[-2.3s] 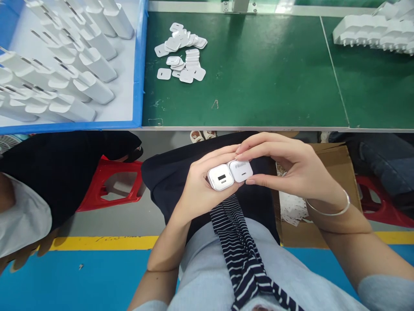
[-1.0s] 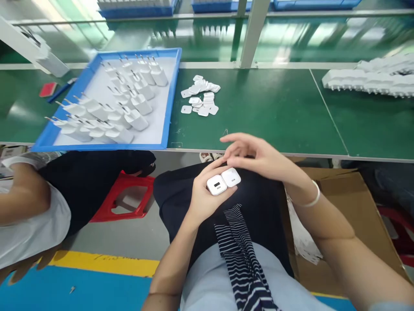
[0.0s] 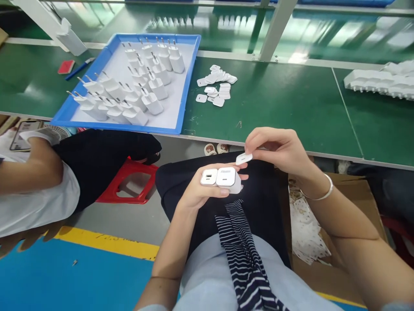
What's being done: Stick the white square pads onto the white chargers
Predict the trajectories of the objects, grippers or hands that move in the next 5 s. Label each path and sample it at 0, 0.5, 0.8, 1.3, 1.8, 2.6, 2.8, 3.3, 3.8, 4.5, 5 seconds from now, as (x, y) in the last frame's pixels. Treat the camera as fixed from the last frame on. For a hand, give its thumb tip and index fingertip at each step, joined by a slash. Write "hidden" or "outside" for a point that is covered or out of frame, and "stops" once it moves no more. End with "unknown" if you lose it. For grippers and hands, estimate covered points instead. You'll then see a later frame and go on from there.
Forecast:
pair of white chargers: (219, 179) (226, 180) (231, 179) (242, 180) (247, 182) (247, 183) (247, 183) (245, 183) stops
white square pad: (226, 176) (233, 179) (240, 176) (256, 177) (259, 180) (259, 180) (259, 181) (256, 183) (257, 186) (256, 188) hidden
white square pad: (244, 158) (247, 163) (245, 159) (245, 178) (242, 182) (242, 183) (241, 183) (237, 183) stops
left hand: (235, 198)/(239, 169) (239, 201)/(244, 171) (248, 196)/(245, 167) (258, 191)/(260, 167) (263, 193)/(267, 167) (268, 197)/(265, 169) (268, 198)/(264, 169) (260, 195)/(261, 170) (261, 197)/(261, 172) (260, 198)/(263, 172) (259, 193)/(265, 173)
right hand: (246, 157)/(249, 159) (252, 160)/(255, 167) (250, 170)/(243, 157) (251, 185)/(241, 171) (250, 190)/(238, 181) (250, 189)/(241, 179) (250, 188)/(239, 179) (246, 179)/(239, 163) (243, 183)/(239, 164) (242, 182)/(235, 162) (231, 187)/(227, 167)

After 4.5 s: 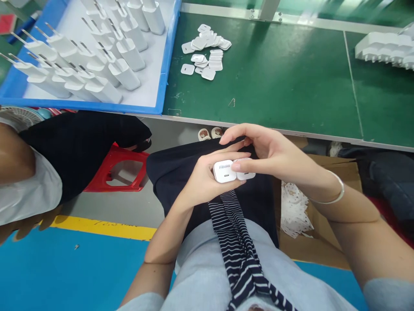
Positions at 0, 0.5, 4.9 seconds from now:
pair of white chargers: (234, 171) (233, 171) outside
left hand: (251, 185)/(255, 157) (250, 180)/(257, 159) (268, 106)/(267, 89)
right hand: (231, 169)/(223, 146) (219, 175)/(215, 152) (403, 63)/outside

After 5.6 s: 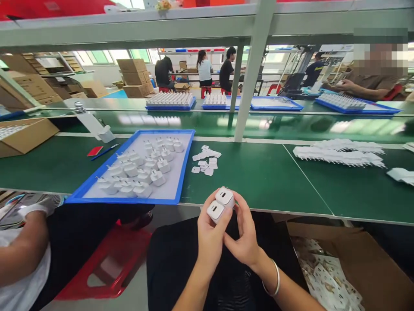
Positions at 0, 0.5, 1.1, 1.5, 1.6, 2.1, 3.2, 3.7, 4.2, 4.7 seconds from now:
pair of white chargers: (220, 204) (218, 239) (202, 236) (205, 234) (208, 232) (235, 205) (229, 213) (234, 214) stops
white square pad: hidden hidden hidden hidden hidden (225, 176) (252, 193) (242, 207) stops
left hand: (232, 209)/(220, 192) (234, 265)/(231, 218) (220, 241)/(212, 218) (223, 239)/(215, 219) (224, 237)/(217, 217) (232, 205)/(236, 190) (242, 215)/(237, 196) (240, 214)/(238, 197) stops
right hand: (219, 228)/(232, 196) (235, 238)/(209, 229) (211, 159)/(213, 156) (211, 158)/(215, 154) (211, 157)/(215, 154) (224, 174)/(227, 175) (254, 190)/(257, 193) (245, 206)/(240, 202) (240, 207)/(236, 201) (240, 208)/(238, 202)

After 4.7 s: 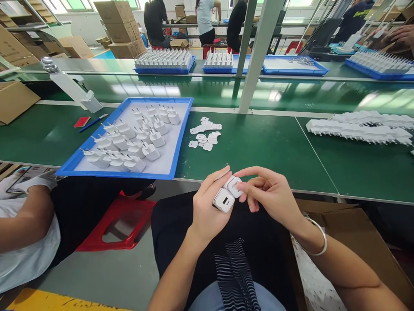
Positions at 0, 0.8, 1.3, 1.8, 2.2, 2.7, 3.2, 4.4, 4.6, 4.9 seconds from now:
pair of white chargers: (229, 194) (229, 194) (220, 200) (223, 204) (228, 203) (227, 200) (229, 201) (233, 199) stops
white square pad: (235, 186) (236, 186) (228, 198) (233, 204) (237, 201) hidden hidden (240, 192) (242, 194) (241, 199)
white square pad: hidden hidden hidden (234, 187) (243, 169) (233, 199) (229, 202) (230, 204) (230, 204) (225, 204)
left hand: (232, 192)/(234, 175) (239, 194)/(237, 177) (239, 220)/(237, 189) (241, 222)/(237, 197) (239, 214)/(240, 194) (239, 202)/(240, 185) (240, 200)/(240, 185) (238, 199)/(241, 189) (239, 200)/(244, 190) (246, 206)/(244, 189)
right hand: (236, 187)/(234, 179) (233, 187)/(236, 183) (242, 184)/(236, 176) (242, 188)/(231, 187) (248, 170)/(249, 174) (237, 201)/(229, 189) (232, 204)/(225, 195) (234, 206)/(234, 193) (232, 209)/(233, 194) (241, 188)/(236, 180)

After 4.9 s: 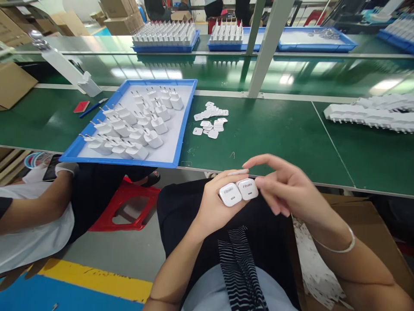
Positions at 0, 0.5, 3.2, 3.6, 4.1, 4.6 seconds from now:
pair of white chargers: (239, 192) (227, 184) hidden hidden hidden hidden
pair of white chargers: hidden hidden hidden (253, 177) (231, 185) (241, 209)
white square pad: (248, 189) (236, 181) hidden hidden hidden hidden
white square pad: (230, 194) (217, 186) hidden hidden hidden hidden
left hand: (253, 197)/(252, 179) (241, 194)/(240, 174) (177, 120)/(162, 122) (262, 204)/(237, 157) (251, 194)/(244, 171) (254, 219)/(260, 199)

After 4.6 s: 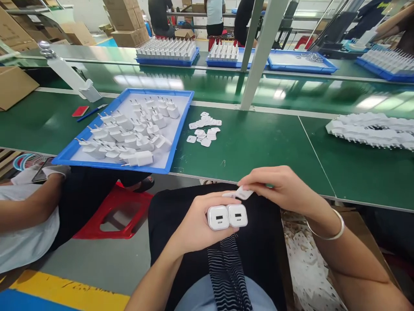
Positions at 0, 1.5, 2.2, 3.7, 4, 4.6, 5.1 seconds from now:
pair of white chargers: (227, 217) (227, 202) (223, 198) (227, 200) (226, 200) (226, 203) (226, 213)
white square pad: (244, 193) (234, 194) (230, 193) (233, 189) (232, 189) (234, 202) (234, 212)
white square pad: hidden hidden hidden (225, 203) (224, 203) (240, 183) (238, 196)
left hand: (239, 226)/(245, 207) (227, 200)/(233, 183) (235, 202)/(233, 184) (233, 203)/(235, 185) (233, 202)/(235, 185) (242, 220)/(241, 195) (227, 216)/(242, 205)
right hand: (244, 186)/(239, 192) (240, 192)/(244, 200) (239, 189)/(246, 196) (232, 203)/(228, 199) (231, 203)/(226, 199) (245, 186)/(247, 186) (245, 195)/(240, 198)

